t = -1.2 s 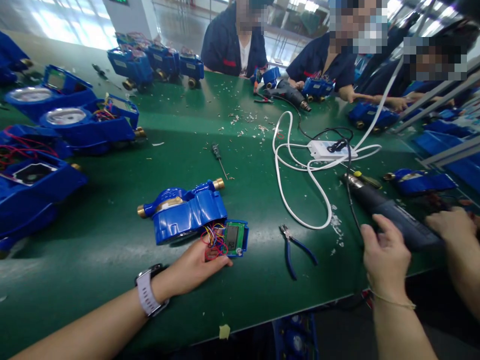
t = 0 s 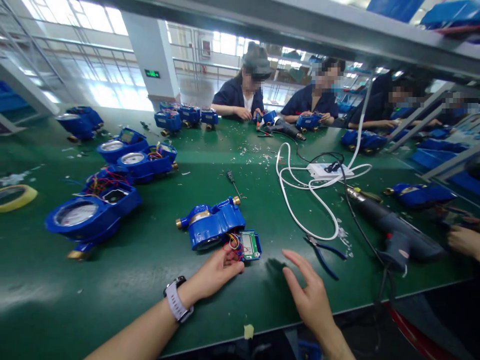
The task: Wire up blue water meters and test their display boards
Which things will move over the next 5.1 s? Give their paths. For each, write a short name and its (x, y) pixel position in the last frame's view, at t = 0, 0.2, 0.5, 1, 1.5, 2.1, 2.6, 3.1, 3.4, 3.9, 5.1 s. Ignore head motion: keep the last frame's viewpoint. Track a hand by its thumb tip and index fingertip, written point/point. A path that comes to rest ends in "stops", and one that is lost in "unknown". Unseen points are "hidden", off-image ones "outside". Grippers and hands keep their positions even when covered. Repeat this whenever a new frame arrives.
thin screwdriver: (233, 182) (233, 182) (233, 182) (257, 181) (286, 248) (274, 260) (273, 263) (278, 257) (267, 249) (271, 242) (271, 272)
left hand: (249, 264)/(248, 250) (247, 265)/(247, 250) (246, 265)/(246, 251) (249, 250)/(250, 242) (255, 248)/(251, 243) (251, 250)/(247, 244) (250, 251)/(247, 245) (251, 252)/(248, 250) (254, 253)/(259, 241) (245, 231)/(264, 240) (245, 229)/(262, 242)
right hand: (285, 268)/(280, 253) (265, 212)/(261, 200) (236, 183)/(229, 176) (257, 185)/(257, 187) (290, 260)/(283, 243) (283, 283)/(272, 258) (284, 285)/(272, 263) (273, 267)/(273, 257) (260, 256)/(261, 251) (267, 250)/(266, 248) (284, 298)/(271, 268)

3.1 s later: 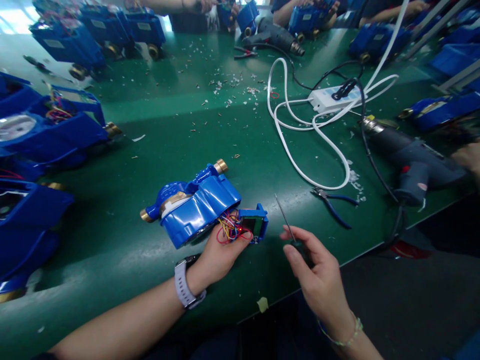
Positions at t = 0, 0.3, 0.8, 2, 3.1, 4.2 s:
thin screwdriver: (290, 230) (275, 220) (286, 214) (290, 253) (283, 254) (285, 245)
green display board in blue frame: (253, 224) (256, 227) (260, 231) (257, 238) (252, 240) (251, 239)
blue water meter: (195, 205) (197, 208) (205, 209) stops
left hand: (254, 232)/(250, 228) (259, 236)/(262, 216) (241, 211)/(269, 211) (241, 210)/(267, 217) (242, 214)/(265, 221) (241, 212)/(266, 216)
right hand: (286, 245)/(283, 230) (266, 232)/(266, 223) (275, 226)/(272, 221) (305, 281)/(286, 253) (307, 286)/(283, 260) (320, 276)/(285, 252)

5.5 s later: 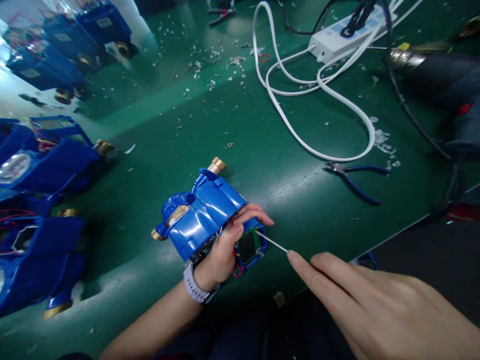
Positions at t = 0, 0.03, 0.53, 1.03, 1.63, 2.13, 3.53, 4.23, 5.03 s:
left hand: (241, 221)/(270, 226) (241, 221)/(269, 227) (241, 220)/(271, 221) (241, 222)/(264, 227) (241, 224)/(263, 228) (238, 221)/(266, 210) (239, 221)/(266, 219) stops
right hand: (345, 285)/(290, 256) (346, 284)/(289, 255) (341, 277)/(288, 254) (332, 277)/(288, 256) (319, 284)/(283, 256) (318, 273)/(287, 254) (327, 271)/(288, 253) (315, 262)/(281, 249) (299, 262)/(273, 245)

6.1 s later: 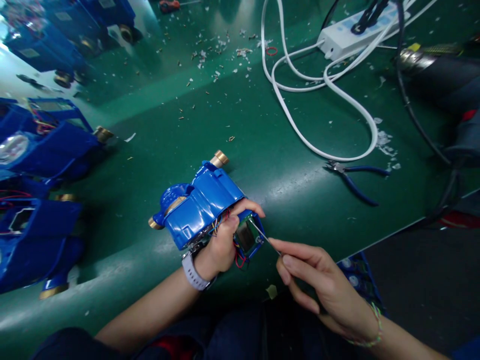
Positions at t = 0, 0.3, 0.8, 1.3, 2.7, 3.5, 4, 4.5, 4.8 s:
thin screwdriver: (273, 246) (267, 236) hidden hidden (282, 241) (269, 236) hidden hidden hidden
left hand: (236, 213)/(260, 219) (237, 214)/(261, 219) (236, 211)/(259, 217) (233, 209)/(257, 215) (235, 211)/(265, 209) (231, 208)/(258, 210) (231, 207)/(259, 211) (228, 207)/(253, 209) (234, 210)/(258, 214)
right hand: (278, 257)/(259, 243) (284, 257)/(264, 235) (270, 249)/(251, 218) (255, 246)/(249, 217) (315, 263)/(284, 246) (295, 257)/(269, 239) (276, 262)/(259, 231) (266, 255)/(253, 232) (270, 249)/(252, 217)

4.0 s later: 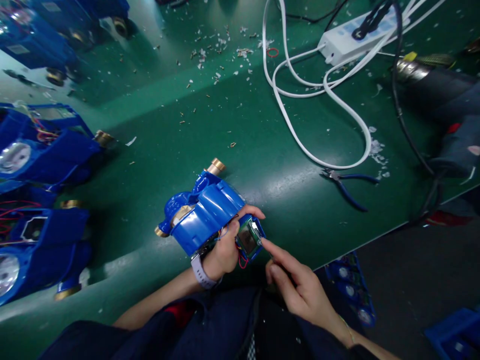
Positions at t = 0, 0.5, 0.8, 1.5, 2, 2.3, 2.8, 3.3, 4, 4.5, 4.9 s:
thin screwdriver: hidden hidden hidden (286, 240) (279, 246) (280, 246) (279, 245) (279, 239) (276, 237) stops
right hand: (275, 266)/(260, 239) (266, 259)/(254, 237) (270, 254)/(253, 224) (302, 279)/(288, 244) (305, 271)/(278, 248) (311, 273)/(277, 248) (314, 263)/(278, 249) (302, 249)/(275, 248) (307, 251)/(276, 240) (296, 245)/(271, 241) (294, 246)/(269, 239)

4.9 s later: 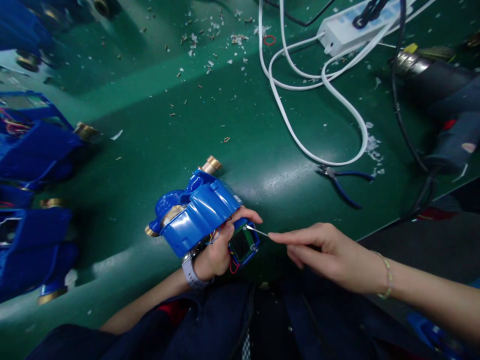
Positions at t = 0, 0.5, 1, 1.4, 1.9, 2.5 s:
thin screwdriver: (268, 235) (265, 235) (263, 237) (261, 245) hidden hidden
green display board in blue frame: (242, 244) (241, 244) (238, 248) (232, 251) (236, 256) (234, 258)
blue water meter: (197, 212) (197, 212) (196, 212) (190, 212) (190, 217) (187, 218)
left hand: (231, 222)/(256, 223) (229, 221)/(257, 224) (230, 223)/(257, 228) (221, 225)/(255, 229) (227, 226)/(258, 231) (222, 226)/(255, 232)
right hand: (287, 245)/(262, 238) (283, 242)/(259, 237) (284, 247)/(259, 239) (271, 253)/(250, 243) (280, 257)/(248, 234) (260, 265)/(240, 238)

